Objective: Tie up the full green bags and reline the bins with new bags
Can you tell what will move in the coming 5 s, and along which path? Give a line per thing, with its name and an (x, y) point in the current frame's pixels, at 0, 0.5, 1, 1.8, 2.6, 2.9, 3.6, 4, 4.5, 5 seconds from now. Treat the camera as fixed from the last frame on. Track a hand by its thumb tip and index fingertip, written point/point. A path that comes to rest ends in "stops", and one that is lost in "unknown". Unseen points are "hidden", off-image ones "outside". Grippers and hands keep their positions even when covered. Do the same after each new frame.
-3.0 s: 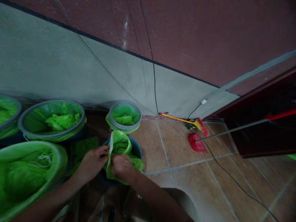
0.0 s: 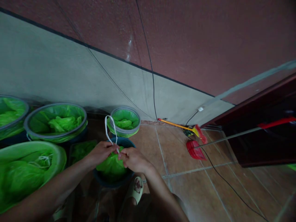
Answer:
left hand: (120, 146)/(119, 154) (121, 154)/(120, 158) unknown
right hand: (118, 156)/(120, 163) (121, 151)/(115, 146) (119, 153)/(117, 151) (116, 152)/(119, 146) (117, 152)/(115, 151) (118, 153)/(118, 160) (117, 154)/(113, 151) (127, 144)/(123, 146) (124, 145)/(126, 153) (122, 141)/(118, 145)

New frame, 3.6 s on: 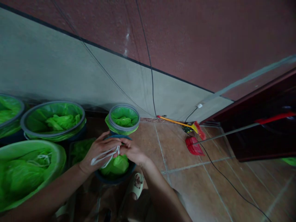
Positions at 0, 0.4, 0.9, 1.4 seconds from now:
left hand: (118, 151)/(121, 148) (115, 146)/(120, 143) (117, 139)/(114, 146) (124, 145)/(120, 149)
right hand: (116, 152)/(113, 149) (127, 142)/(123, 143) (124, 143)/(126, 151) (121, 138)/(118, 143)

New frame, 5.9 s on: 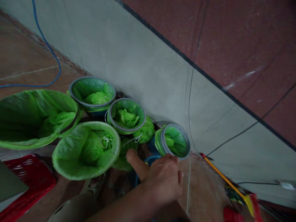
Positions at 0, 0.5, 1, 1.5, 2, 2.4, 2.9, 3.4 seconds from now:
empty green bin bag: hidden (129, 152) (183, 152) (187, 180) (191, 199) (194, 213) outside (186, 179)

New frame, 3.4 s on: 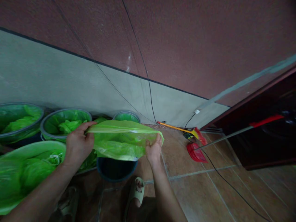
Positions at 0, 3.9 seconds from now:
empty green bin bag: (122, 139) outside
right hand: (147, 141)/(156, 133) (95, 183)/(100, 175)

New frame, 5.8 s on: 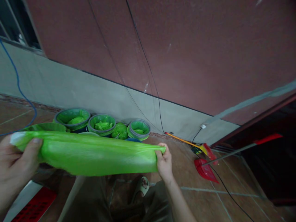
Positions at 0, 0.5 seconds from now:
empty green bin bag: (95, 154) (89, 179)
right hand: (157, 150)/(157, 148) (135, 163)/(135, 165)

